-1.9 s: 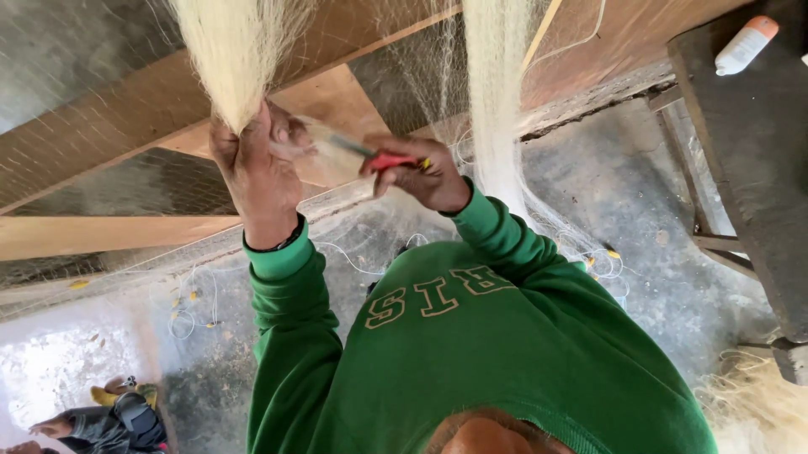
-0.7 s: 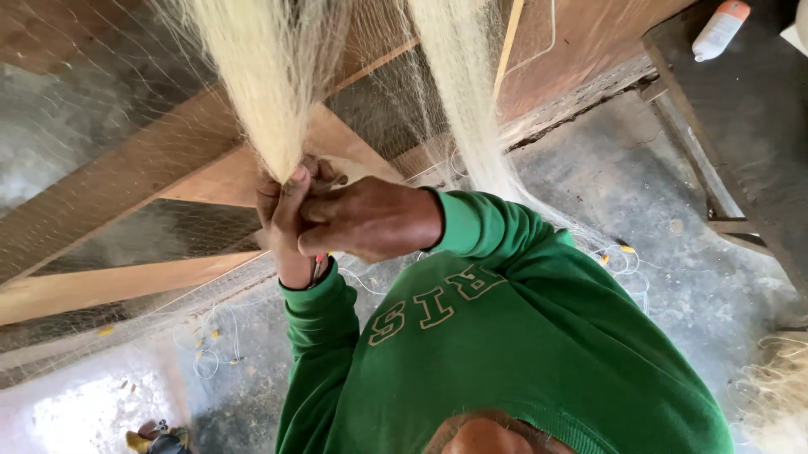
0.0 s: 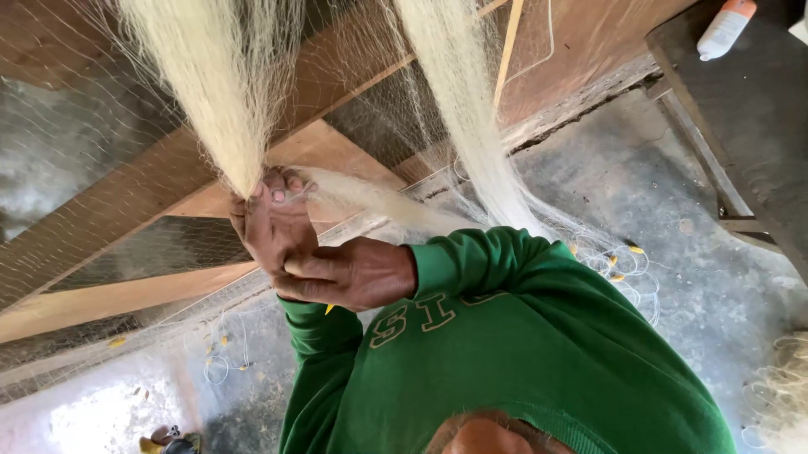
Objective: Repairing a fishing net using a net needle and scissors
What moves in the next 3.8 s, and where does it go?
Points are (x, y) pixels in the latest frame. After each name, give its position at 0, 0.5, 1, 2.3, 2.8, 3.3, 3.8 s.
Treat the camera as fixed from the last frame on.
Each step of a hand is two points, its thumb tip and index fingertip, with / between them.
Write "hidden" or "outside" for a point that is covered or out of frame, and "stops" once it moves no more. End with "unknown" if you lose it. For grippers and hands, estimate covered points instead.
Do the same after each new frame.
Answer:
red-handled scissors: (304, 289) (290, 296) (290, 301) (274, 312) (245, 325) (270, 307) (255, 319)
yellow net needle: (330, 308) (325, 312) (367, 290) (363, 192) (435, 162) (432, 151) (430, 141)
white nylon fishing net: (221, 98) (227, 99) (202, 106) (182, 119) (128, 146) (185, 117) (137, 147)
left hand: (266, 183)/(257, 169) (271, 189)/(260, 175) (248, 203)/(238, 186) (259, 217)/(225, 217) (182, 238)/(188, 237) (277, 206)/(245, 197) (191, 225)/(198, 220)
right hand: (315, 290)/(276, 285) (311, 297)/(278, 283) (337, 279)/(313, 264) (353, 187)/(341, 153) (389, 163)/(372, 145) (316, 255)/(301, 235) (394, 134)/(386, 115)

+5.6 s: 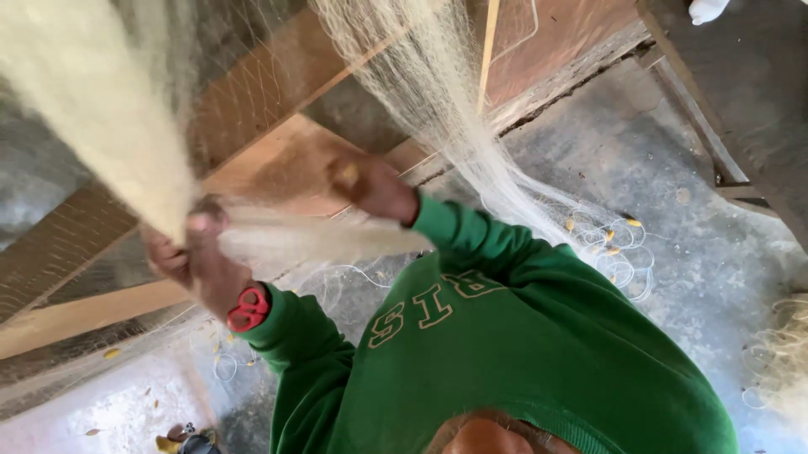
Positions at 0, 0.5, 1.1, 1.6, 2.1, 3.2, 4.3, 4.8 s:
red-handled scissors: (249, 310) (236, 313) (275, 284) (245, 304) (246, 302) (236, 304) (364, 399) (386, 360)
yellow net needle: (350, 174) (396, 197) (325, 246) (380, 134) (391, 189) (374, 156) (482, 322) (483, 333)
white nylon fishing net: (116, 132) (122, 136) (209, 110) (124, 135) (139, 131) (142, 153) (448, 198) (441, 223)
left hand: (206, 217)/(195, 202) (210, 219)/(206, 217) (283, 173)/(278, 186) (197, 203)/(191, 194) (222, 202)/(240, 223) (207, 210)/(220, 224) (351, 299)/(326, 279) (411, 263)/(407, 253)
right hand: (351, 163)/(345, 151) (356, 189)/(339, 185) (301, 247)/(283, 223) (360, 137)/(351, 120) (358, 179)/(353, 184) (363, 142)/(340, 122) (468, 313)/(457, 294) (468, 313)/(453, 309)

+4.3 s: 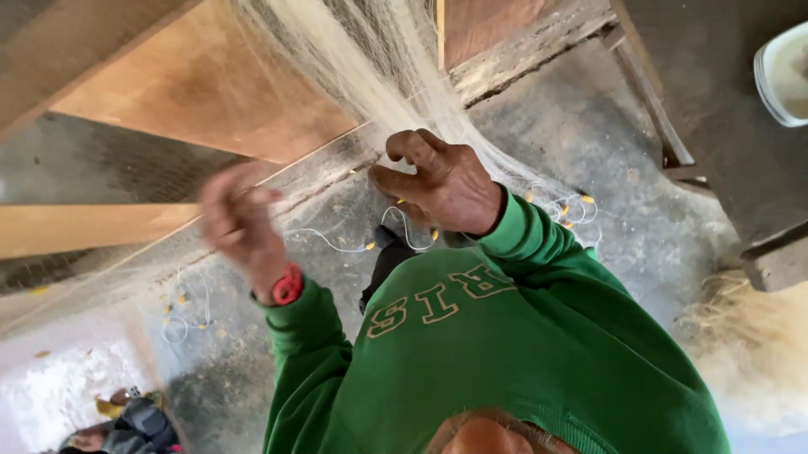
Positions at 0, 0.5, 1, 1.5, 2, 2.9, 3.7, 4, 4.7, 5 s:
red-handled scissors: (287, 286) (312, 255) (312, 254) (313, 258) (321, 266) (361, 234) (382, 205) (382, 205) (376, 212) (377, 216)
yellow net needle: (400, 202) (402, 214) (440, 165) (426, 149) (414, 165) (429, 184) hidden hidden hidden (404, 184)
white nylon fishing net: (360, 76) (357, 106) (361, 83) (364, 75) (357, 70) (401, 105) (426, 99) (430, 94) (430, 106) (432, 104)
left hand: (266, 182)/(239, 163) (330, 150)/(326, 142) (319, 158)/(298, 141) (278, 186)/(261, 162) (288, 214)/(261, 188) (349, 191)/(318, 136) (368, 150)/(361, 94) (359, 152)/(358, 97) (345, 160)/(348, 99) (340, 164)/(341, 106)
right hand: (384, 190)/(375, 176) (386, 194)/(370, 189) (404, 156)/(389, 134) (426, 168)/(376, 142) (409, 186)/(369, 166) (439, 190)/(400, 169) (401, 204)/(403, 200) (390, 209)/(400, 179) (390, 217)/(404, 178) (394, 214)/(402, 165)

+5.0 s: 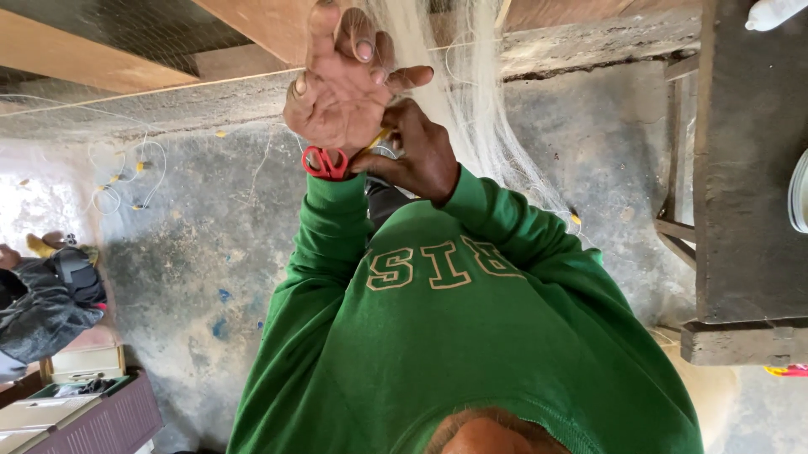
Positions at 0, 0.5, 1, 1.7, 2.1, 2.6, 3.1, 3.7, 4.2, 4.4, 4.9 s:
red-handled scissors: (324, 164) (320, 169) (316, 161) (309, 158) hidden hidden hidden (456, 103) (442, 244) (446, 241) (433, 236)
yellow net needle: (379, 139) (368, 138) hidden hidden hidden hidden hidden (305, 168) (253, 176) (261, 176) (278, 180)
white nylon fishing net: (444, 69) (433, 75) (431, 76) (437, 45) (425, 11) outside (415, 22) (405, 37) (376, 14) stops
left hand: (308, 82)/(335, 11) (285, 85)/(300, 16) (271, 68)/(291, 17) (293, 59)/(310, 4) (314, 62)/outside (325, 67)/(348, 7) (308, 77)/(333, 29) (232, 90)/(251, 33) (156, 128)/(148, 68) (179, 122)/(160, 56) (279, 89)/(236, 38)
right hand: (353, 165)/(387, 117) (366, 136)/(388, 114) (340, 157)/(336, 136) (320, 181)/(318, 175) (333, 173)/(327, 159) (335, 171)/(332, 154) (304, 144)/(312, 124) (442, 124)/(445, 104) (458, 233)/(426, 239) (453, 239)/(425, 240) (444, 235)/(424, 232)

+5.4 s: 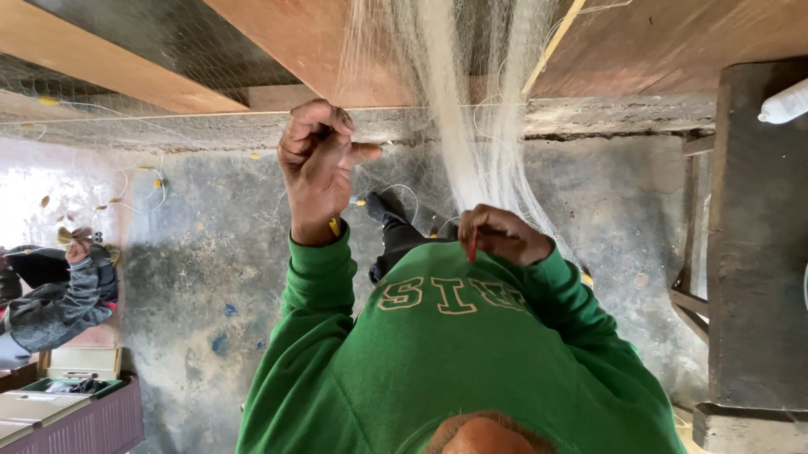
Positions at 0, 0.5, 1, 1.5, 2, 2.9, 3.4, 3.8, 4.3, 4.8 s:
red-handled scissors: (472, 243) (466, 185) (475, 202) (524, 207) (507, 199) (496, 204) (467, 209) (374, 223) (348, 229) (352, 232)
yellow net needle: (335, 227) (338, 243) (329, 249) (330, 255) (323, 251) (340, 262) (339, 257) (352, 251) stops
white nylon fishing net: (448, 86) (447, 72) (444, 78) (446, 85) (448, 73) (464, 83) (461, 88) (476, 85) (471, 81) (472, 80)
left hand: (344, 136)/(329, 115) (346, 165)/(333, 136) (337, 164)/(319, 146) (323, 172)/(297, 159) (301, 177)/(280, 162) (282, 233)/(257, 201) (290, 223)/(274, 195) (328, 236)/(341, 196) (311, 210)/(342, 207) (317, 213)/(348, 213)
right hand: (472, 246)/(464, 241) (444, 176)/(427, 177) (451, 208)/(440, 201) (503, 209)/(489, 207) (488, 200)/(476, 195) (480, 207)/(465, 202) (466, 215)/(439, 204) (386, 237)/(380, 230) (386, 229)/(346, 216) (399, 261)/(354, 226)

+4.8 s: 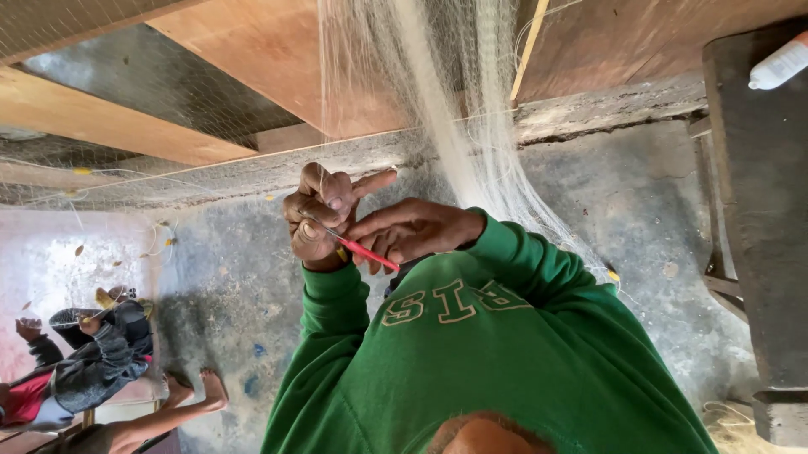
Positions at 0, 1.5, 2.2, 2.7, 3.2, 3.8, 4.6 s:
red-handled scissors: (343, 241) (395, 193) (393, 195) (395, 187) (430, 195) (445, 135) (429, 156)
yellow net needle: (341, 253) (330, 266) (325, 270) (332, 265) (330, 263) (335, 272) (327, 263)
white nylon fishing net: (429, 88) (414, 94) (405, 101) (413, 94) (417, 88) (407, 75) (409, 61)
left hand: (308, 226)/(336, 223) (264, 251)/(291, 247) (261, 254)/(287, 249) (265, 252)/(292, 244) (257, 238)/(280, 233) (284, 226)/(293, 205) (287, 166)/(277, 160)
right hand: (391, 263)/(345, 235) (418, 233)/(395, 204) (414, 231)/(392, 203) (415, 223)/(398, 200) (459, 238)/(424, 200) (475, 203)/(427, 149) (471, 214)/(425, 164)

